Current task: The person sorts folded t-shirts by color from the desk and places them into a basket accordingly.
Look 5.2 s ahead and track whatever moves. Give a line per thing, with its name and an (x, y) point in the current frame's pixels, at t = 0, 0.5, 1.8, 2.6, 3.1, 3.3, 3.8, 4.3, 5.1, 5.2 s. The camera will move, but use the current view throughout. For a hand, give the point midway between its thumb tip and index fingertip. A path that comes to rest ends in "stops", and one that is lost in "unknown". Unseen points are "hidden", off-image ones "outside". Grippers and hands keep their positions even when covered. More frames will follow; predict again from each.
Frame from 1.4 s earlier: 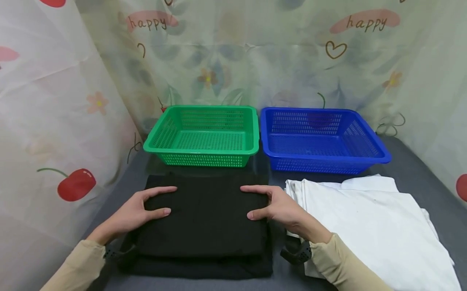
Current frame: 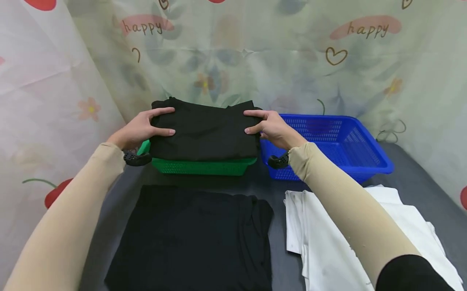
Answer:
smaller folded black t-shirt: (205, 132) (201, 136) (204, 147) stops
larger folded black t-shirt: (197, 238) (197, 238) (197, 238) (197, 238) (194, 242) (194, 242) (195, 241) (198, 239) (208, 220) (208, 216)
left hand: (177, 121) (175, 125) (167, 191) (165, 205) (167, 206) (166, 206) (164, 205) (165, 204) (166, 188) (166, 185)
right hand: (243, 123) (236, 130) (261, 203) (247, 210) (240, 218) (239, 220) (246, 217) (249, 215) (260, 197) (261, 195)

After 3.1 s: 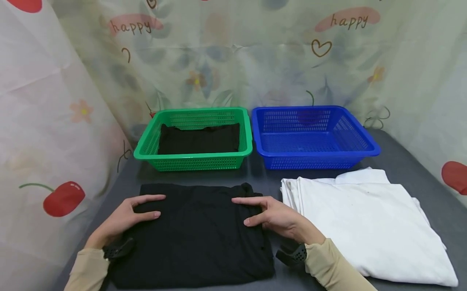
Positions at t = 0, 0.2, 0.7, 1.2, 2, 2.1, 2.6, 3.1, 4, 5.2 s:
larger folded black t-shirt: (196, 233) (195, 233) (196, 232) (199, 230) (208, 211) (208, 206) (208, 179) (208, 142) (196, 128) (193, 138)
left hand: (165, 203) (165, 203) (163, 202) (163, 201) (164, 184) (163, 181) (160, 159) (164, 124) (165, 109) (163, 122)
right hand: (238, 209) (238, 211) (244, 208) (246, 205) (256, 187) (257, 184) (260, 158) (256, 123) (234, 118) (231, 127)

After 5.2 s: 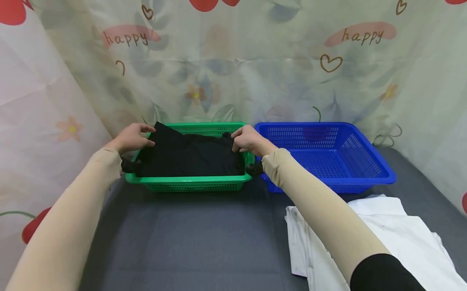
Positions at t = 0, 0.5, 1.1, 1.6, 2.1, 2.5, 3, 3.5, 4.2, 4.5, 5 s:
folded white t-shirt: (390, 238) (390, 238) (390, 238) (390, 238) (390, 238) (383, 268) (383, 266) (369, 265) stops
left hand: (159, 137) (200, 155) (257, 210) (288, 233) (314, 249) (324, 256) (332, 256) (319, 259) (323, 247) stops
right hand: (233, 144) (252, 144) (310, 183) (367, 207) (418, 226) (423, 234) (432, 237) (428, 248) (402, 252) stops

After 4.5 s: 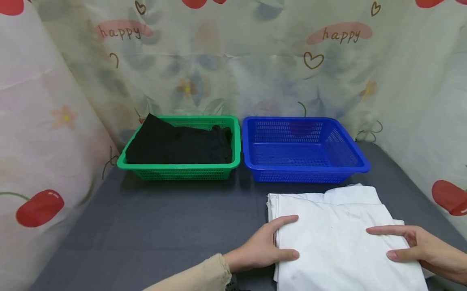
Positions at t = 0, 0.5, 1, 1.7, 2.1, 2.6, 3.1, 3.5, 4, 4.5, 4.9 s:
folded white t-shirt: (341, 247) (343, 249) (344, 248) (343, 238) (338, 231) (332, 219) (330, 205) (329, 186) (319, 159) (313, 139) (309, 137)
left hand: (296, 231) (296, 231) (297, 229) (289, 216) (284, 210) (279, 202) (276, 188) (276, 171) (271, 144) (267, 128) (265, 126)
right hand: (371, 236) (370, 236) (371, 230) (372, 219) (367, 212) (363, 203) (362, 189) (360, 172) (350, 147) (340, 123) (333, 122)

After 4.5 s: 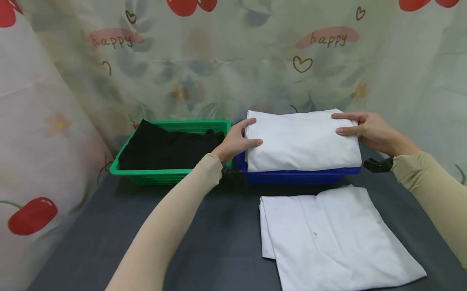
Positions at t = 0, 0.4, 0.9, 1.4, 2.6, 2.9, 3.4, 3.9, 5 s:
folded white t-shirt: (301, 141) (298, 140) (291, 152) stops
left hand: (259, 131) (257, 129) (254, 132) (257, 146) (271, 207) (273, 206) (278, 212) (277, 220) (286, 228)
right hand: (329, 125) (323, 124) (326, 131) (331, 139) (362, 203) (365, 206) (363, 209) (362, 217) (365, 218)

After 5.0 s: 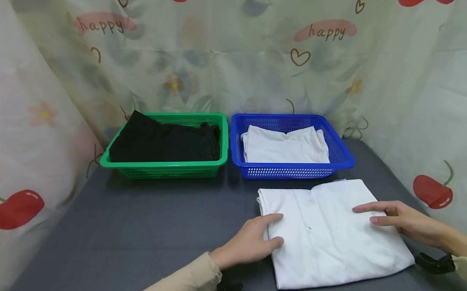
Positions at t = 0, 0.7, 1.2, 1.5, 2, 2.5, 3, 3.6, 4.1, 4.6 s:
folded white t-shirt with small dark mark: (328, 232) (313, 232) (308, 234) (310, 234) (322, 224) (339, 208) (337, 193) (327, 166) (323, 141) (309, 130)
left hand: (281, 222) (268, 216) (265, 224) (272, 229) (277, 209) (288, 192) (286, 176) (275, 148) (274, 123) (266, 119)
right hand: (358, 212) (351, 215) (350, 223) (346, 227) (358, 210) (372, 189) (375, 176) (369, 151) (364, 129) (344, 119)

